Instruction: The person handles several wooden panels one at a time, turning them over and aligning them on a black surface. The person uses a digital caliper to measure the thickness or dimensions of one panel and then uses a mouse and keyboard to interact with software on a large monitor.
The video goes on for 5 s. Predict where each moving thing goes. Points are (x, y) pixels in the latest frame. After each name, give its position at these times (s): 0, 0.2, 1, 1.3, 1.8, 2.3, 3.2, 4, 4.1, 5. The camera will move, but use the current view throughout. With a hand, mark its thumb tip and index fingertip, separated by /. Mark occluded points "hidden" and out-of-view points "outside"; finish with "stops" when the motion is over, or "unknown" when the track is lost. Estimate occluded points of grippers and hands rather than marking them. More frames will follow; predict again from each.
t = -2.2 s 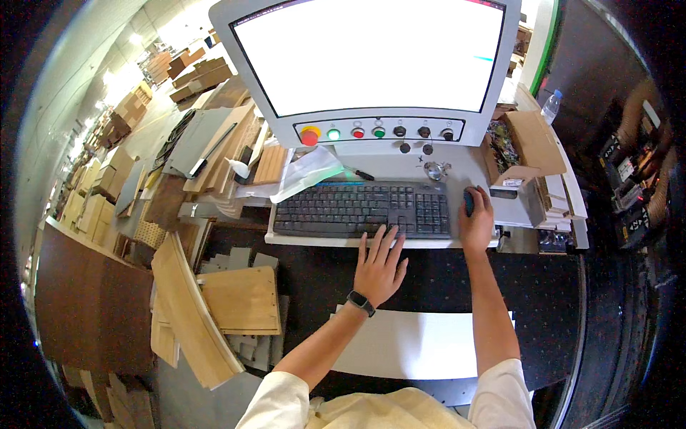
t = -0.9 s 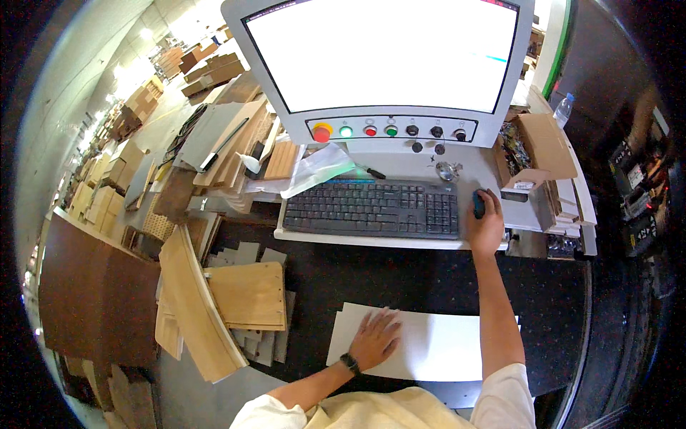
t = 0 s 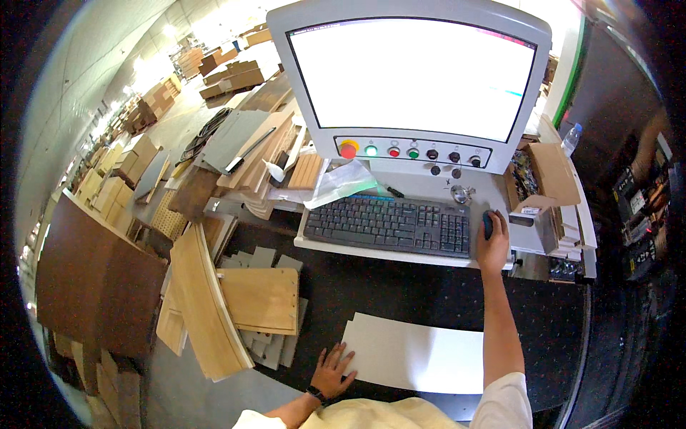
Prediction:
white notched panel: (427, 357) (427, 357) (427, 357) (427, 357) (427, 357) (445, 360) (450, 356) (554, 312) (558, 308) (575, 296)
right hand: (484, 225)/(491, 213) (485, 226)/(491, 213) (411, 179)/(411, 179) (413, 158)/(407, 164) (391, 311)/(393, 308) (416, 385)/(440, 370) (439, 379)/(472, 391) (544, 333)/(557, 339) (550, 327)/(561, 333) (544, 313)/(564, 320)

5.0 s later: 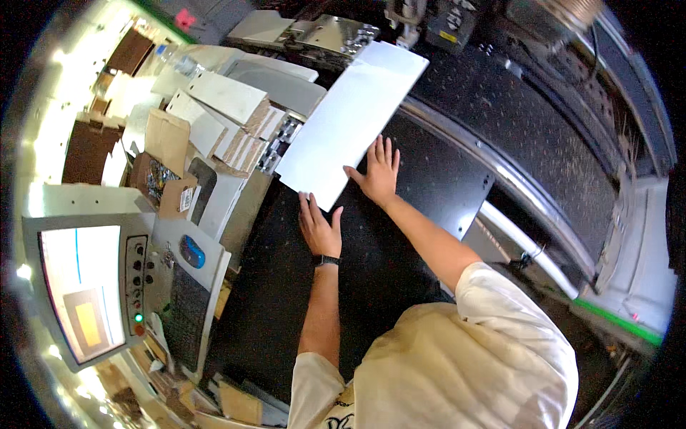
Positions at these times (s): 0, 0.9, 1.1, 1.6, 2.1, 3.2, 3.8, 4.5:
white notched panel: (345, 120) (343, 116) (363, 129) (350, 119) (347, 124) (390, 80) stops
right hand: (345, 169)/(375, 138) (333, 157)/(344, 140) (345, 167)/(360, 145) (357, 158)/(372, 131) (357, 165)/(374, 136) (334, 329)/(327, 314) (340, 319)/(334, 311) (334, 326)/(329, 317)

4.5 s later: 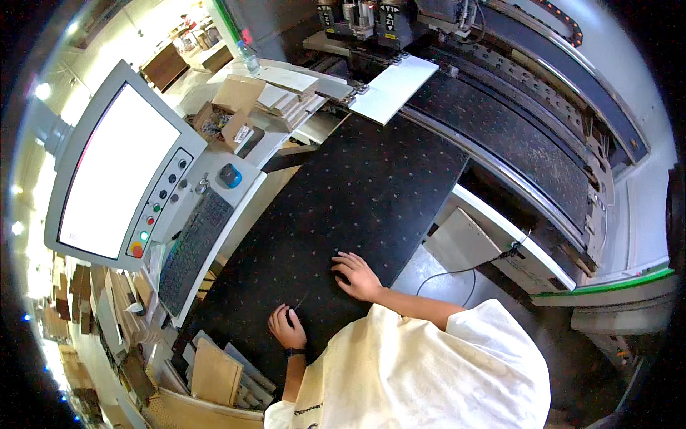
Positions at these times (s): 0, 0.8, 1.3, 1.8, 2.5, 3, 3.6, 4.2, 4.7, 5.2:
left hand: (290, 311)/(288, 308) (288, 311)/(285, 308) (288, 310)/(285, 308) (288, 310)/(286, 308) (287, 311)/(285, 308) (287, 311)/(284, 308) (297, 302)/(290, 300) (301, 295)/(295, 295) (292, 381)/(286, 373) outside
right hand: (338, 280)/(335, 268) (339, 276)/(335, 269) (340, 275)/(335, 268) (341, 277)/(335, 268) (341, 276)/(335, 268) (341, 277)/(335, 268) (347, 268)/(340, 261) (347, 260)/(340, 253) (344, 293)/(338, 285) (278, 373)/(270, 366)

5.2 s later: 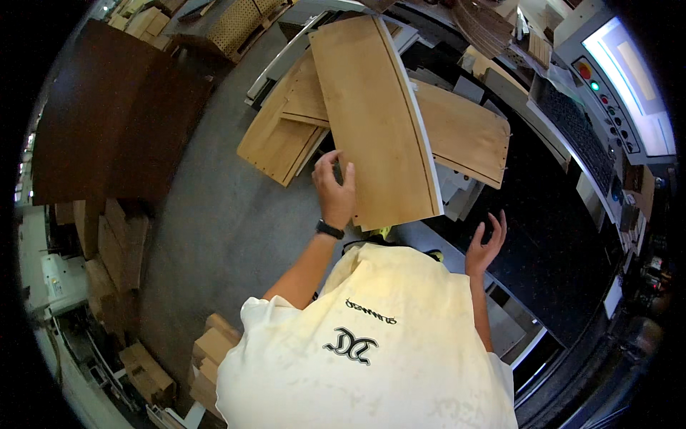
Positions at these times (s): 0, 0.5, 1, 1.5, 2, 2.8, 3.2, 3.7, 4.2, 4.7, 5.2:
grooved oak-colored wooden panel: (375, 123) (373, 119) (362, 124) (345, 134) (416, 125) (514, 163) (529, 210) (510, 228) (510, 224) (507, 207) (465, 171)
left hand: (354, 166)/(342, 156) (354, 169)/(347, 167) (330, 154)/(338, 170) (293, 171)/(301, 183) (314, 163)/(305, 164) (407, 179)/(405, 143) (407, 229)/(403, 220) (401, 244)/(386, 228) (398, 238)/(386, 218) (385, 203)/(375, 187) (346, 153)/(346, 159)
right hand: (482, 224)/(490, 215) (421, 203)/(440, 175) (405, 212)/(421, 179) (400, 194)/(415, 158) (485, 137)/(459, 120) (578, 198)/(555, 159) (577, 184)/(565, 187) (578, 179)/(570, 191) (573, 180)/(566, 190) (546, 188)/(542, 195) (532, 207)/(519, 191)

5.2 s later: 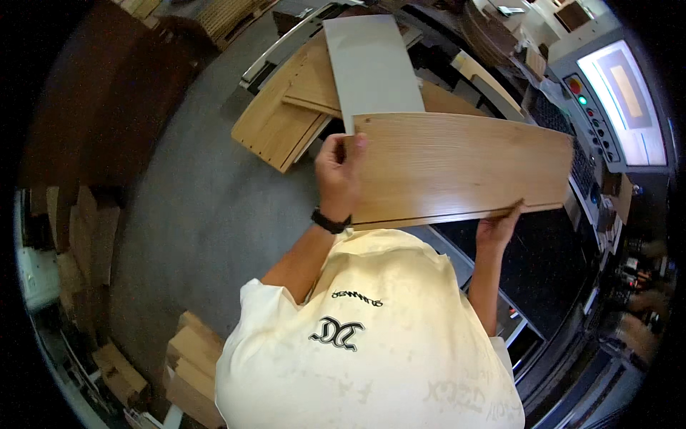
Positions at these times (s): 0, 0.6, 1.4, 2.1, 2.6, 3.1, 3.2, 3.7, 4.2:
grooved oak-colored wooden panel: (463, 168) (394, 139) (396, 130) (413, 135) (467, 142) stops
left hand: (364, 139)/(359, 146) (288, 140)/(286, 131) (287, 127)/(288, 129) (318, 131)/(289, 112) (474, 239)/(476, 232) (474, 232)/(473, 223) (475, 231)/(474, 223) (461, 218)/(458, 211) (460, 219)/(458, 212)
right hand: (523, 204)/(510, 189) (449, 165)/(433, 183) (451, 164)/(435, 186) (476, 207)/(460, 216) (504, 247)/(492, 247) (514, 278)/(506, 281) (516, 278)/(508, 282) (522, 267)/(516, 268) (520, 265)/(515, 267)

